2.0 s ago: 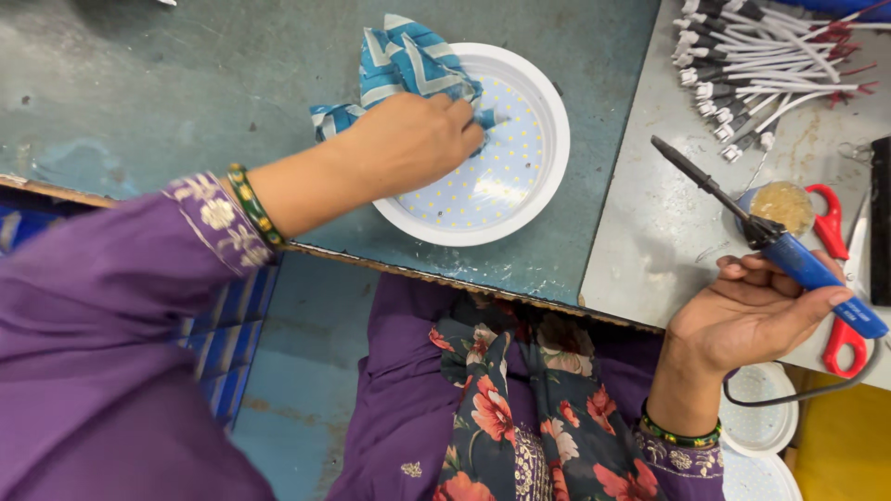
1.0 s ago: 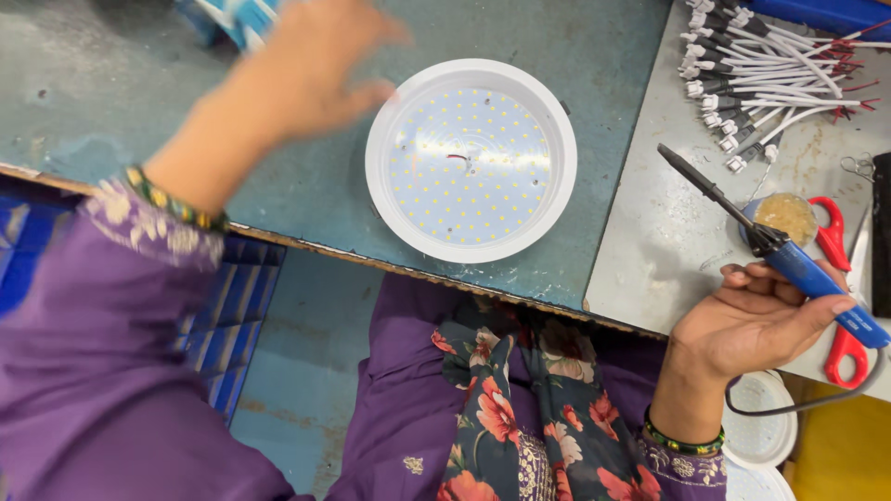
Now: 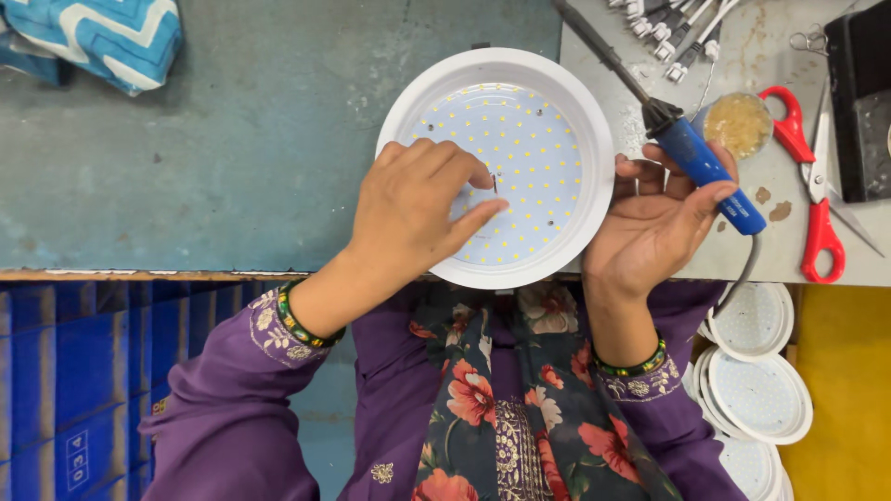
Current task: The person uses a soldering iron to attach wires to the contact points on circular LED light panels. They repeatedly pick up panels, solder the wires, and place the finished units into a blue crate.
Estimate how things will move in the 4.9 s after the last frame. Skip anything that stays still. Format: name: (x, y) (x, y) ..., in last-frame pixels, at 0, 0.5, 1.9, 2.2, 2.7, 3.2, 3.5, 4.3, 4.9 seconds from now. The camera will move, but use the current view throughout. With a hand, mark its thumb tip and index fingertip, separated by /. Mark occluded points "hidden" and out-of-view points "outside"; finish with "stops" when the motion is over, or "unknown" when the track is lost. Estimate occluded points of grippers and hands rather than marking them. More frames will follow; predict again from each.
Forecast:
blue soldering iron: (671, 128) (660, 136) (668, 143) (662, 141) (666, 145) (661, 144) (659, 146) (650, 152) (667, 170)
left hand: (499, 203)/(480, 184) (489, 179)/(489, 166) (461, 183)/(465, 169) (488, 180)/(483, 170) (471, 173)/(472, 169) (480, 184)/(487, 173) (487, 182)/(479, 166) (476, 199)/(485, 185) (474, 199)/(474, 189)
right hand: (732, 189)/(704, 139) (753, 191)/(716, 140) (745, 202)/(711, 153) (749, 191)/(711, 142) (760, 193)/(720, 144) (754, 194)/(714, 146) (745, 201)/(708, 158) (739, 207)/(699, 166) (767, 239)/(728, 192)

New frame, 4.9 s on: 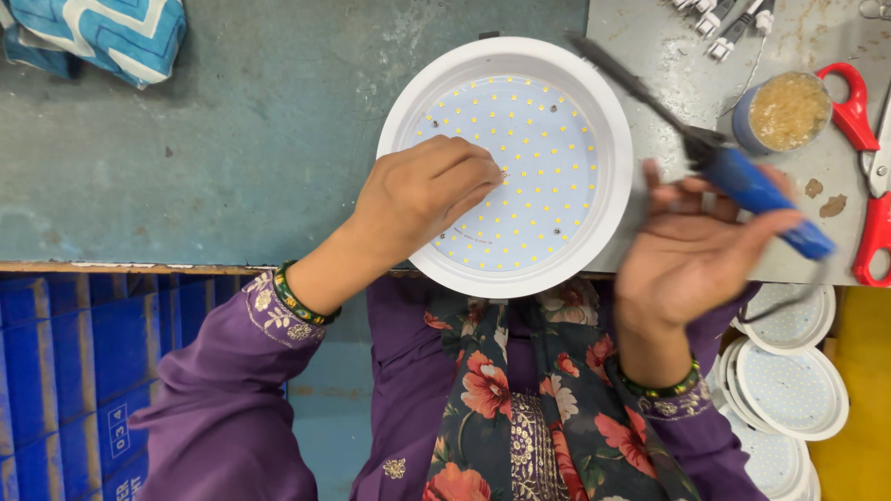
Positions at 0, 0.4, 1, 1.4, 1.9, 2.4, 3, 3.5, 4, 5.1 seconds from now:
blue soldering iron: (710, 153) (745, 174) (787, 199) (779, 262) (668, 238) (641, 234) (621, 234) (596, 245) (612, 244) (610, 237)
left hand: (492, 183)/(493, 174) (482, 179)/(479, 169) (477, 185)/(474, 172) (471, 183)/(471, 174) (460, 187)/(467, 175) unknown

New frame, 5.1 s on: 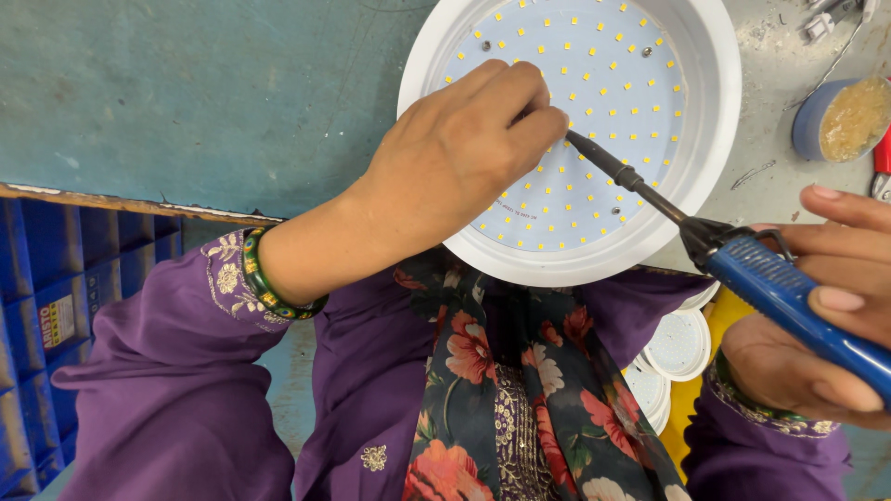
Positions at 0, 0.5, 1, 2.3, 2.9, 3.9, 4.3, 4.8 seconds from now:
blue soldering iron: (727, 253) (774, 256) (869, 270) outside (889, 253) outside outside outside
right hand: (858, 407)/(829, 283) outside/(873, 253) outside outside outside outside outside outside

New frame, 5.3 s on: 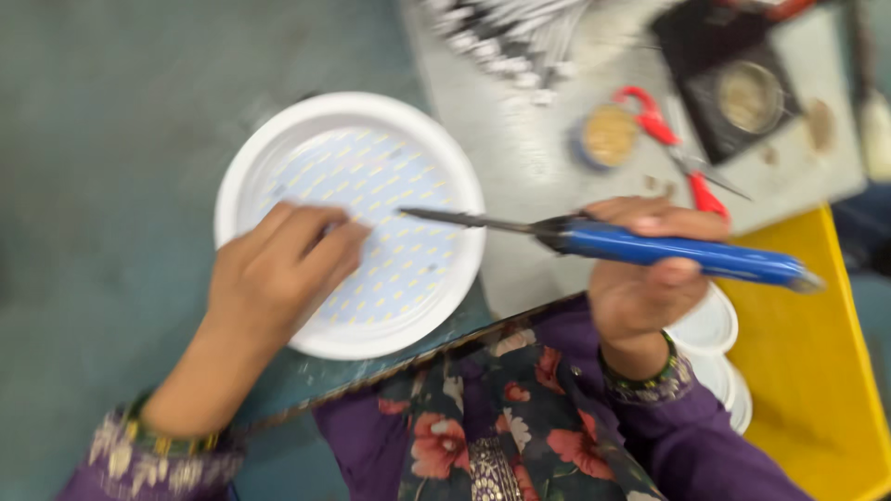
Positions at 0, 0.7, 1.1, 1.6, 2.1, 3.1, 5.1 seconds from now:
blue soldering iron: (599, 239) (538, 253) (495, 277) (496, 277) (493, 276) (484, 282) (546, 213)
left hand: (345, 259)/(348, 240) (319, 263)/(307, 257) (323, 265)/(310, 256) (320, 262)/(309, 255) stops
right hand: (667, 270)/(638, 222) (615, 290)/(614, 244) (546, 325)/(557, 255) (546, 325)/(558, 254) (544, 320)/(553, 251) (525, 326)/(540, 253) (620, 242)/(589, 214)

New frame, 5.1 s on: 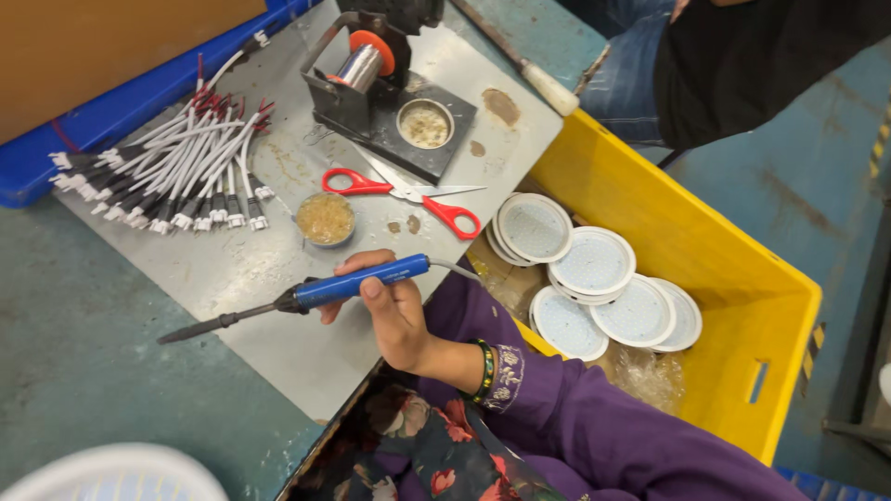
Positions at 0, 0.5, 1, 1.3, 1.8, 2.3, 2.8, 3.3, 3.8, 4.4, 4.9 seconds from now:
blue soldering iron: (303, 296) (307, 304) (322, 295) (321, 298) (352, 280) (353, 275) (354, 267) (341, 260) (324, 273) (337, 259) (378, 260)
right hand: (374, 282)/(352, 272) (380, 281)/(355, 272) (390, 277)/(365, 269) (397, 274)/(370, 264) (412, 271)/(384, 257) (416, 263)/(388, 250) (420, 261)/(392, 244) (400, 271)/(371, 247) (394, 289)/(363, 256) (410, 247)/(381, 235) (428, 253)/(400, 239)

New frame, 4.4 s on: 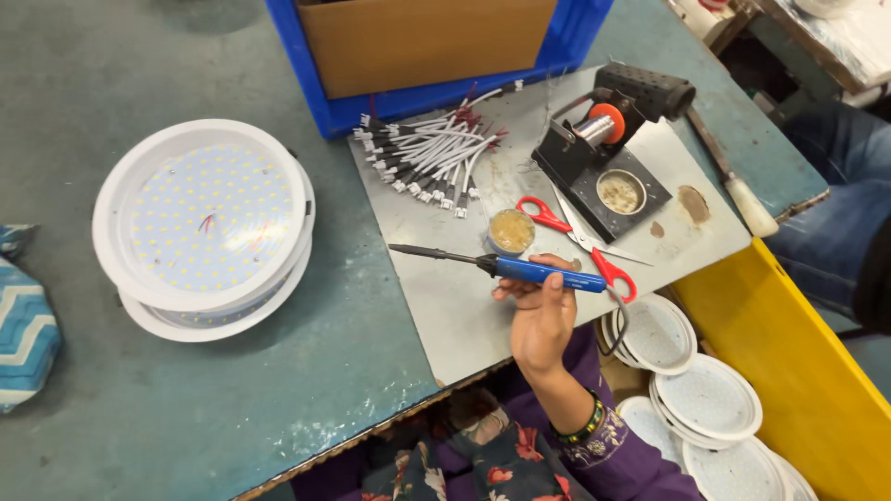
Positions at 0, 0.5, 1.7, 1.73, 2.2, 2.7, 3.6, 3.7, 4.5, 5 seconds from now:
blue soldering iron: (501, 266) (530, 280) (487, 290) (487, 289) (491, 293) (496, 288) (527, 259) (528, 262) stops
blue and white zigzag cloth: (25, 327) (25, 327) (103, 231) (108, 230) (130, 223) (91, 293) stops
round white LED panel: (200, 214) (200, 214) (200, 214) (200, 214) (200, 214) (200, 214) (206, 230) (212, 224) (306, 384) (312, 370)
right hand: (564, 278)/(541, 262) (577, 288)/(553, 272) (548, 297)/(525, 280) (546, 297)/(523, 280) (551, 299)/(526, 282) (548, 294)/(526, 278) (586, 269)/(561, 254) (587, 271)/(563, 256) (601, 279)/(567, 258) (589, 268)/(559, 248)

